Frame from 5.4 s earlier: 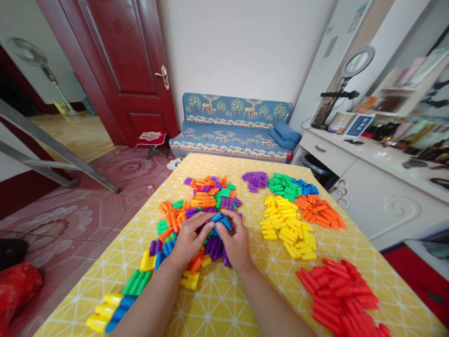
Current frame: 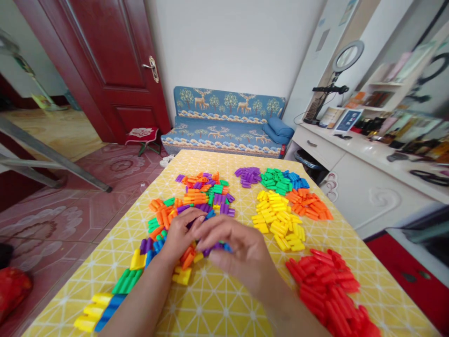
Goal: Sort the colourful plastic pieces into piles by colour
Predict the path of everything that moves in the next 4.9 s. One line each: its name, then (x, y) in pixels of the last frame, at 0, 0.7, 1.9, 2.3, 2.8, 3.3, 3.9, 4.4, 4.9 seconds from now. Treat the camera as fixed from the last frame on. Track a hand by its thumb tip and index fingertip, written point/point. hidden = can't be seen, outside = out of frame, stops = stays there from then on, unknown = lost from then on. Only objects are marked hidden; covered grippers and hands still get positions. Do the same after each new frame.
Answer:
green plastic piece: (221, 235) (222, 236) (217, 236) (219, 238) (224, 229) (221, 236) (221, 227) (221, 227) (274, 171)
green plastic piece: hidden hidden (208, 230) (211, 229) (214, 225) (218, 227) (212, 229) (212, 224) (213, 221)
left hand: (204, 219)/(208, 217) (196, 242)/(215, 227) (214, 230)/(215, 227) (215, 232)/(218, 224) (210, 224)/(214, 218) (217, 230)/(219, 223) (213, 228)/(219, 219) (210, 226)/(213, 222) (207, 224)/(210, 219)

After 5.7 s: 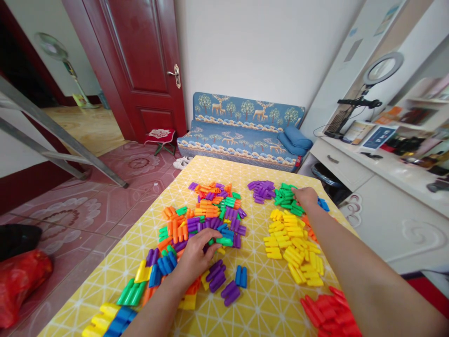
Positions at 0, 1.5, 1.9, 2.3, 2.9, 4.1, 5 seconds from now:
green plastic piece: (224, 242) (223, 250) (228, 237) (290, 182) (290, 191) hidden hidden
blue plastic piece: (227, 232) (227, 232) (227, 232) (227, 232) (227, 232) (225, 240) (244, 239)
left hand: (218, 244)/(222, 239) (222, 247)/(232, 242) (219, 243)/(227, 231) (217, 242)/(225, 231) (217, 242)/(224, 233) (211, 236)/(219, 230) (232, 283)/(235, 277)
right hand: (291, 190)/(294, 195) (227, 246)/(218, 244) (235, 236)/(233, 228) (289, 182)/(290, 180) (291, 196)/(291, 192) (232, 248)/(229, 230) (241, 243)/(238, 239)

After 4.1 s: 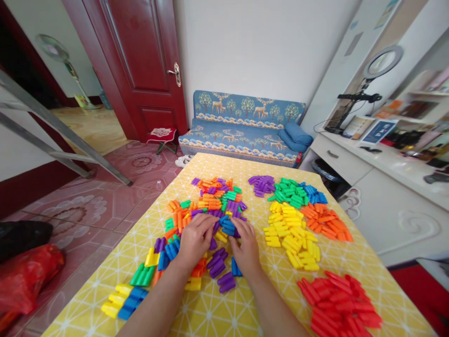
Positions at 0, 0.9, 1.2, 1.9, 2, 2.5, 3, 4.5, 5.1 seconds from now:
blue plastic piece: (227, 226) (243, 225) (243, 225) (246, 224) (246, 224) (245, 224) (243, 223) (337, 185) (335, 197)
blue plastic piece: hidden (228, 227) (228, 227) (229, 227) (229, 227) (236, 233) (237, 227) (333, 187) (320, 197)
blue plastic piece: (236, 268) (236, 268) (239, 272) (244, 285) stops
purple plastic piece: (226, 282) (226, 282) (231, 294) (230, 298) stops
left hand: (214, 224)/(221, 219) (234, 265)/(237, 260) (239, 279)/(244, 270) (229, 232)/(235, 226) (229, 232)/(235, 225) (230, 236)/(238, 228) (236, 228)/(237, 222) (229, 226)/(232, 224) (230, 227)/(233, 225)
right hand: (234, 236)/(231, 219) (242, 231)/(239, 228) (242, 230)/(240, 228) (243, 229)/(241, 228) (244, 228)/(241, 228) (243, 228)/(242, 221) (240, 229)/(241, 222) (335, 181)/(341, 184) unknown

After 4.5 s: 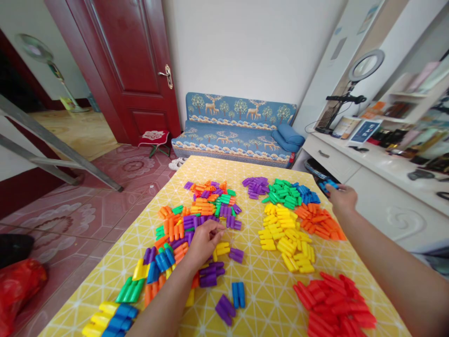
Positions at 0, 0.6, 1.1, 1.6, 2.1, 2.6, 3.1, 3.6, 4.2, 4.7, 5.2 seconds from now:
blue plastic piece: (328, 185) (327, 198) (326, 208) stops
blue plastic piece: (324, 188) (312, 199) (312, 199) hidden hidden hidden hidden hidden hidden hidden hidden
blue plastic piece: (239, 295) (239, 295) (239, 295) (239, 295) (229, 262) (228, 260) (227, 259) (232, 260) stops
bunch of mixed-colour plastic pieces: (131, 291) (131, 291) (131, 291) (131, 291) (131, 291) (131, 291) (149, 292) (195, 286) (192, 300) stops
left hand: (223, 232)/(225, 230) (224, 233)/(226, 231) (223, 233)/(226, 231) (221, 234)/(226, 231) (224, 224)/(229, 223) (181, 234)/(183, 233) (155, 305)/(154, 264) (203, 272)/(206, 253) (187, 218)/(187, 209) (191, 225)/(192, 221) (213, 244)/(213, 233)

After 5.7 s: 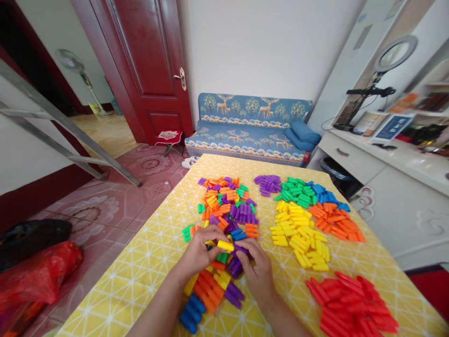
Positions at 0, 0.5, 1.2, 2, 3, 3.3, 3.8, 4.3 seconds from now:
yellow plastic piece: (224, 246) (218, 231) (251, 230) (306, 231) hidden hidden hidden hidden
orange plastic piece: (252, 230) (252, 230) (252, 230) (252, 230) (243, 236) (241, 240) (240, 244) (247, 243)
orange plastic piece: hidden hidden (222, 223) (222, 223) (215, 224) (212, 221) (228, 240) (243, 233)
left hand: (227, 245)/(228, 243) (218, 232)/(217, 226) (227, 242)/(229, 239) (220, 234)/(222, 235) (215, 230)/(218, 219) (215, 226)/(213, 218) (230, 251)/(229, 237) (225, 244)/(224, 227)
right hand: (242, 250)/(238, 244) (240, 238)/(240, 225) (254, 238)/(256, 225) (299, 229)/(314, 227) (250, 238)/(246, 234) (247, 238)/(248, 241) (235, 246)/(232, 237) (246, 238)/(241, 236)

